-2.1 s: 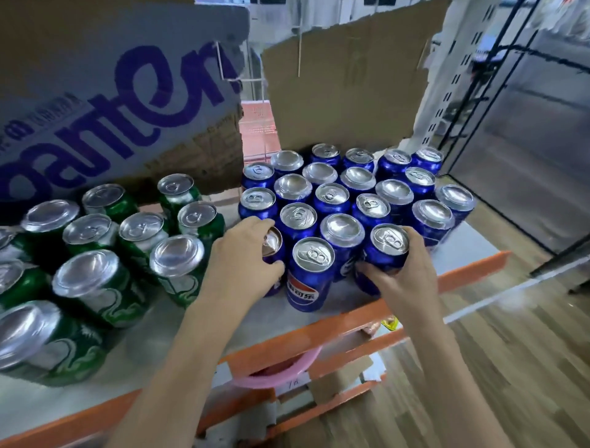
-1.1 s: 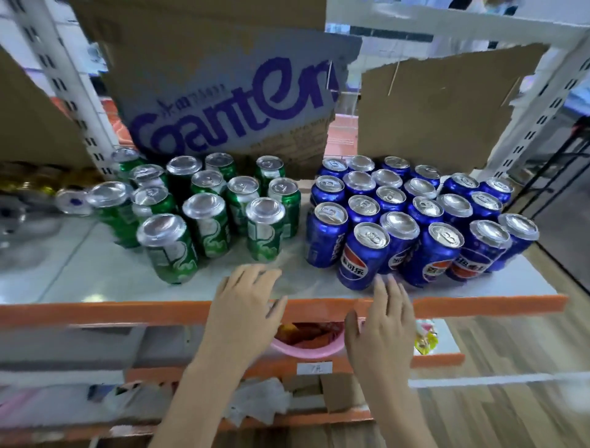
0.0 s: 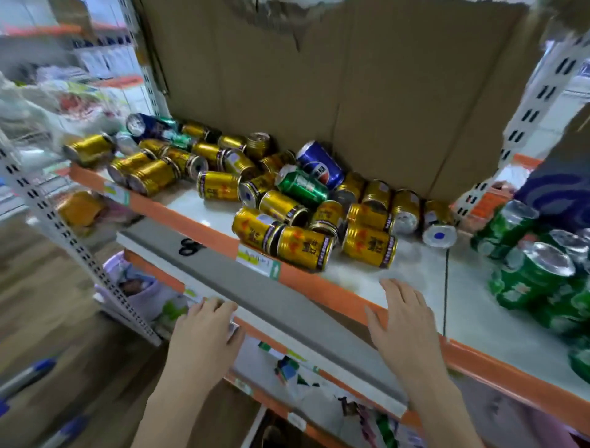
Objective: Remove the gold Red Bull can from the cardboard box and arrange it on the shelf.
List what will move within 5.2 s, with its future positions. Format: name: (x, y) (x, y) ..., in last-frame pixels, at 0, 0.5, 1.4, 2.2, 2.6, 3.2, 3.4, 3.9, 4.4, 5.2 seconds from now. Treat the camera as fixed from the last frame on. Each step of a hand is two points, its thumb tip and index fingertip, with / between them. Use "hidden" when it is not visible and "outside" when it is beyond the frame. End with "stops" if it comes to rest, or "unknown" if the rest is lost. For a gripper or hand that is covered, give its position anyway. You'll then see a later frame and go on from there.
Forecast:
blue Pepsi can: (146, 127) (146, 127) (146, 127) hidden hidden (151, 106) (191, 115) (244, 146) (242, 148) (320, 164)
blue Pepsi can: (320, 163) (320, 163) (320, 163) (320, 163) (320, 163) (320, 163) (320, 163) (307, 158) (307, 157) (394, 224)
left hand: (238, 340)/(233, 321) (211, 230)/(206, 212) (98, 158)/(95, 152) (157, 121)/(157, 107) (160, 128)/(151, 115) (157, 110)/(152, 94) (197, 120)/(197, 101) (255, 155)/(251, 130) (250, 147)/(246, 122) (320, 173)/(329, 140)
right hand: (368, 312)/(380, 287) (314, 199)/(326, 179) (170, 166)/(180, 148) (192, 147)/(208, 135) (196, 163)/(211, 150) (217, 164)/(231, 148) (244, 159)/(258, 144) (292, 153)/(299, 128) (296, 157)/(302, 140) (372, 200)/(407, 188)

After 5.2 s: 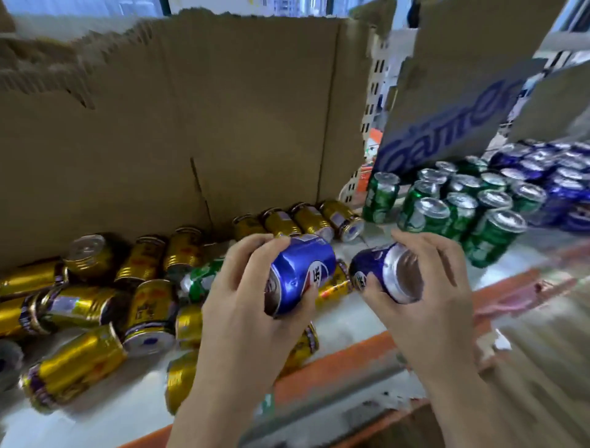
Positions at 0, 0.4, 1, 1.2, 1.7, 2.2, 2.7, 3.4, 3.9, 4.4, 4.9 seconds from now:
blue Pepsi can: (297, 271) (580, 290) outside outside (588, 215) (574, 201) (573, 202) (571, 202) (571, 202) hidden hidden
blue Pepsi can: (385, 272) outside outside outside outside outside outside outside outside hidden hidden
blue Pepsi can: hidden (589, 209) (589, 209) (589, 209) (589, 209) outside outside outside outside hidden hidden
left hand: (314, 285)/(289, 236) outside/(552, 256) outside outside outside/(589, 199) outside/(573, 182) outside outside outside/(567, 327) outside outside
right hand: (376, 271)/(390, 237) outside outside outside outside outside outside outside outside (525, 376)/(498, 345) (343, 313)/(329, 293)

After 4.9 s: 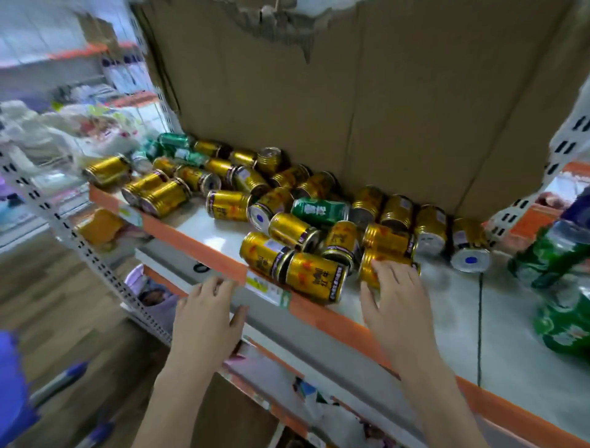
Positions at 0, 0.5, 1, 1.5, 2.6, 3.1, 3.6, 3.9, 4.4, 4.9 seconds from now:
green Sprite can: (146, 154) (146, 154) (146, 154) (146, 154) (146, 152) (153, 152) (145, 137) (142, 119) (227, 181) (406, 347)
green Sprite can: (192, 158) (192, 158) (192, 158) (192, 158) (180, 146) (190, 151) (185, 139) (180, 134) (279, 215) (520, 447)
left hand: (243, 307)/(234, 286) (203, 236)/(198, 217) (132, 159)/(138, 158) (126, 157)/(132, 156) (136, 181)/(137, 164) (152, 173)/(170, 155) (147, 150)/(150, 131) (137, 125)/(130, 98) (214, 196)/(227, 156) (415, 391)/(433, 317)
right hand: (366, 282)/(373, 267) (288, 215)/(295, 200) (184, 174)/(196, 169) (185, 163)/(193, 152) (171, 148)/(171, 138) (181, 153)/(185, 128) (177, 148)/(182, 115) (170, 146)/(178, 107) (261, 228)/(289, 184) (477, 447)/(578, 431)

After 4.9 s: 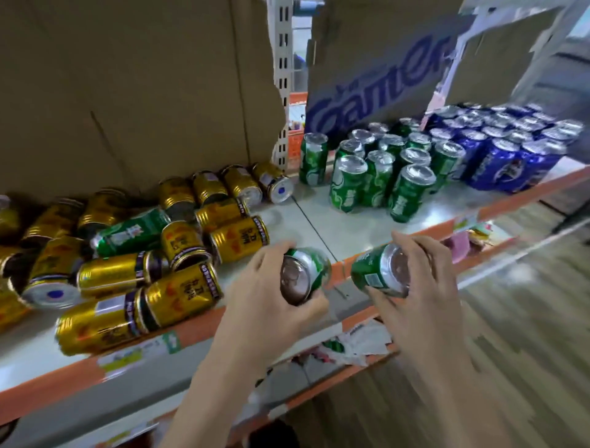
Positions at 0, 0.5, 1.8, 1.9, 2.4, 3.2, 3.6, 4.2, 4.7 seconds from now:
green Sprite can: (302, 273) (309, 187) (321, 172) stops
green Sprite can: (381, 269) (375, 200) (381, 194) stops
left hand: (330, 292)/(304, 239) (322, 180)/(308, 160) (319, 281)/(303, 280) (299, 308)/(285, 291) (195, 345)/(176, 333) outside outside outside outside
right hand: (368, 290)/(392, 237) (374, 219)/(378, 174) (365, 260)/(368, 236) (360, 275)/(362, 251) (283, 290)/(288, 264) outside outside outside outside

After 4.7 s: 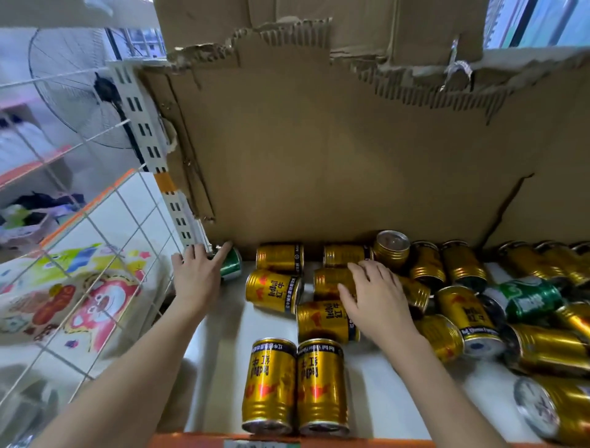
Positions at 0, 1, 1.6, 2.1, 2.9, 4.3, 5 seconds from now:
green Sprite can: (224, 263) (470, 281) (483, 316) (533, 290) outside outside outside
green Sprite can: (523, 299) (523, 299) (515, 302) outside outside outside outside
left hand: (215, 271)/(226, 235) (501, 311)/(448, 259) (522, 346)/(457, 291) (588, 319)/(505, 264) outside outside outside
right hand: (340, 279)/(347, 257) (513, 295)/(512, 260) (529, 320)/(486, 273) outside outside outside outside

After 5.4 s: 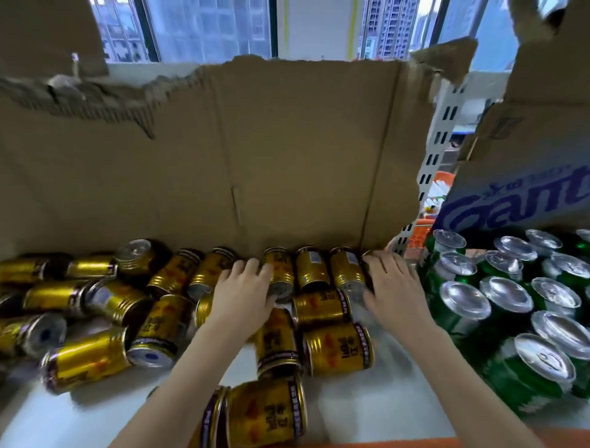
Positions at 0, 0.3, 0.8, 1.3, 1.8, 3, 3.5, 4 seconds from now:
gold Red Bull can: (278, 271) (277, 257) (273, 257) (273, 261) (281, 255) stops
gold Red Bull can: (372, 263) (372, 262) (373, 261) (379, 265) (377, 254) (387, 261) stops
gold Red Bull can: (312, 269) (312, 269) (312, 269) (312, 269) (312, 269) (322, 258) (313, 260) (313, 260)
gold Red Bull can: (347, 272) (347, 272) (347, 272) (347, 272) (347, 272) (349, 262) (353, 256) (353, 256)
gold Red Bull can: (321, 308) (321, 308) (321, 308) (321, 308) (321, 308) (321, 308) (321, 308) (313, 326)
left hand: (279, 287)/(273, 255) (292, 285)/(300, 253) (282, 296)/(295, 255) (290, 283)/(281, 251) (300, 254)/(265, 237) (319, 266)/(317, 236) (314, 269)/(306, 242) (312, 333)/(261, 291)
right hand: (367, 300)/(367, 271) (374, 295)/(362, 257) (375, 288)/(361, 250) (371, 280)/(384, 248) (362, 260)/(372, 239) (341, 273)/(337, 245) (331, 290)/(322, 262) (307, 342)/(290, 292)

